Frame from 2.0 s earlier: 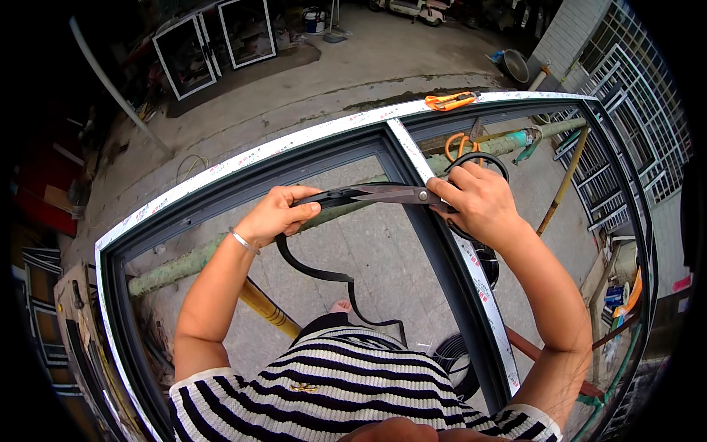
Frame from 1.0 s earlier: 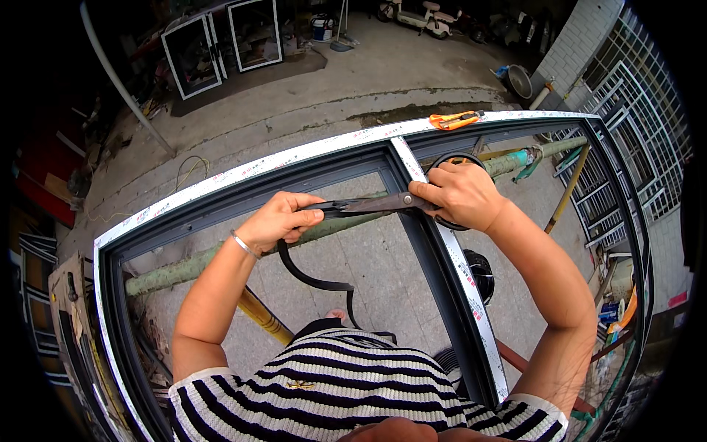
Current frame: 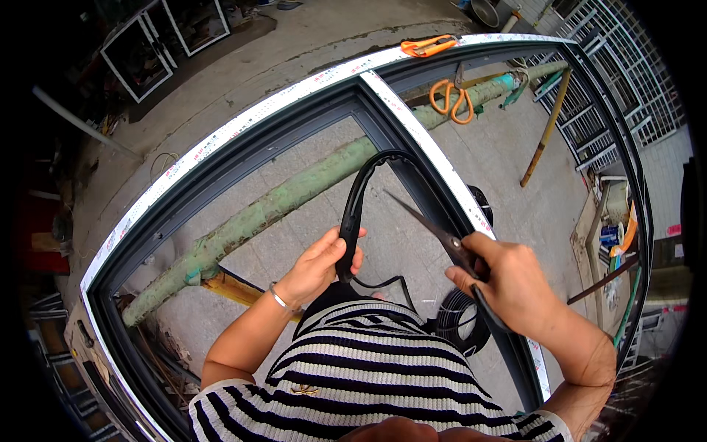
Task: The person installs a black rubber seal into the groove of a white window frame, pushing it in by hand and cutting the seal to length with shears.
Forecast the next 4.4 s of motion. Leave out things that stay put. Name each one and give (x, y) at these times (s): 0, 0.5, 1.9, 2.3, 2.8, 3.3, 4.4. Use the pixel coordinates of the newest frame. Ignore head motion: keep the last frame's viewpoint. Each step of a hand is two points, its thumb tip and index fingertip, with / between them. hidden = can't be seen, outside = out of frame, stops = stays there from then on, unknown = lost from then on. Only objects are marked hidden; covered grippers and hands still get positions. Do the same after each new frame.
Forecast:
black-handled shears: (457, 245) (424, 294) (417, 291) (416, 289) (409, 289) (418, 299) (467, 85)
black rubber seal strip: (349, 230) (379, 233) (375, 227) (372, 227) (371, 225) (335, 225) (321, 212)
left hand: (343, 238)/(365, 231) (385, 252)/(389, 233) (387, 252)/(389, 236) (385, 250)/(388, 235) (382, 251)/(387, 239) (327, 230)/(343, 230) (314, 228)/(322, 226)
right hand: (449, 274)/(465, 254) (416, 310)/(433, 296) (411, 305)/(427, 292) (409, 304)/(427, 289) (399, 304)/(418, 291) (402, 327)/(423, 298) (466, 87)/(475, 94)

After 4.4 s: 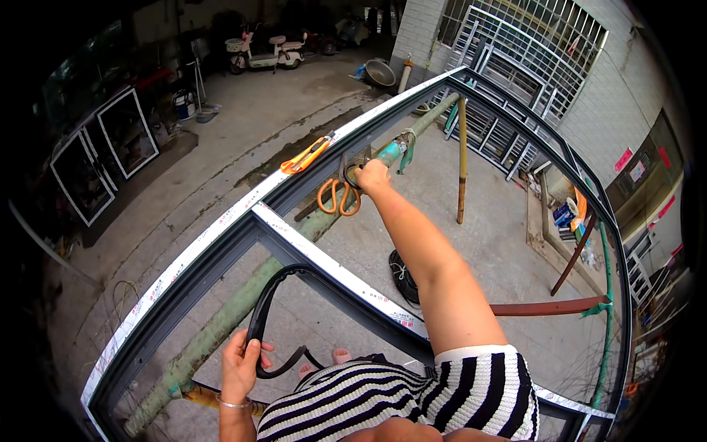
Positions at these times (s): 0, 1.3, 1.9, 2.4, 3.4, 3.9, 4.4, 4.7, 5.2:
black rubber seal strip: (256, 325) (225, 329) (254, 304) (255, 303) (243, 300) (243, 309) (242, 296) stops
left hand: (254, 338)/(261, 335) (241, 248)/(242, 236) (267, 242)/(265, 237) (273, 252)/(262, 244) (297, 261)/(302, 235) (289, 262)/(302, 226) (267, 254)/(284, 217) (271, 249)/(282, 220) (289, 265)/(294, 231)
right hand: (353, 172)/(365, 174) (313, 280)/(314, 234) (310, 274)/(316, 247) (275, 311)/(288, 301) (234, 314)/(244, 326) (236, 291)/(235, 292) (237, 269)/(233, 269) (241, 258)/(236, 257) (236, 254)/(229, 249)

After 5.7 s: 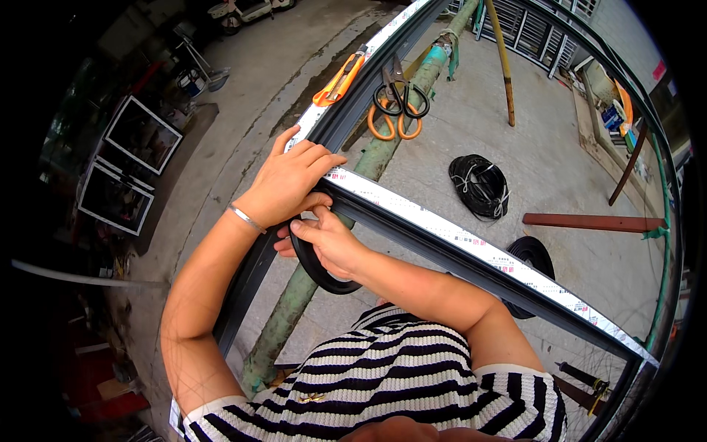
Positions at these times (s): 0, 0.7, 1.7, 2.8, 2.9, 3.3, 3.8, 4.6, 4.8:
black rubber seal strip: (307, 259) (308, 266) (308, 258) (325, 274) (313, 289) (310, 293) (305, 295) (309, 299) (310, 297)
left hand: (326, 206)/(343, 164) (345, 208)/(364, 175) (335, 197)/(371, 173) (308, 239)/(283, 207) (297, 228)/(281, 200) (295, 212)/(288, 194) (290, 217)/(291, 202) (290, 213)/(288, 197) (296, 212)/(293, 199)
right hand: (290, 223)/(289, 211) (290, 237)/(278, 223) (292, 236)/(284, 216) (297, 221)/(299, 207) (312, 230)/(309, 221) (325, 236)/(324, 225) (301, 188)/(302, 193) (308, 184)/(311, 189) (308, 184)/(310, 189)

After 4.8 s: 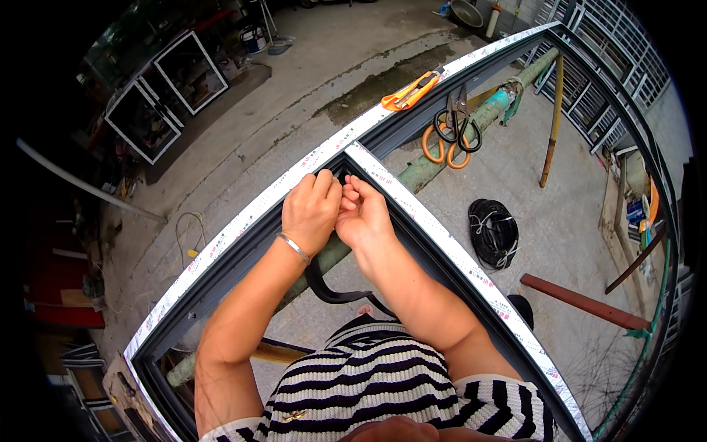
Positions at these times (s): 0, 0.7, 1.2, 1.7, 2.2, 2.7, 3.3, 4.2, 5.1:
black rubber seal strip: (315, 280) (314, 273) (315, 270) (313, 266) (328, 248) (336, 251) stops
left hand: (332, 195)/(333, 183) (333, 194)/(334, 184) (340, 192)/(338, 183) (342, 190)/(345, 180) (341, 180)/(338, 175) (344, 182)/(343, 179) (343, 177)/(344, 174) stops
right hand: (351, 174)/(351, 179) (350, 173)/(349, 177) (353, 172)/(352, 177) (354, 171)/(351, 179) (369, 166)/(387, 153) (365, 164)/(387, 157) (378, 185)/(390, 159) (360, 168)/(387, 155) (380, 182)/(407, 171)

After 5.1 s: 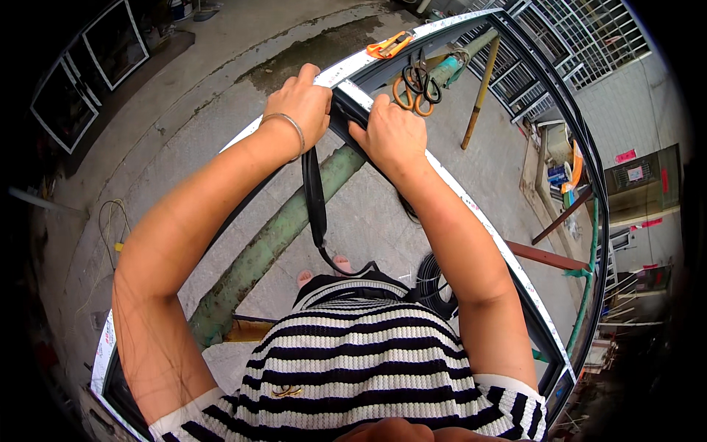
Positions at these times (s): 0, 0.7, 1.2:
left hand: (318, 118)/(315, 113) (312, 127)/(307, 108) (308, 134)/(302, 142)
right hand: (352, 126)/(380, 115) (336, 129)/(360, 104) (347, 134)/(359, 103)

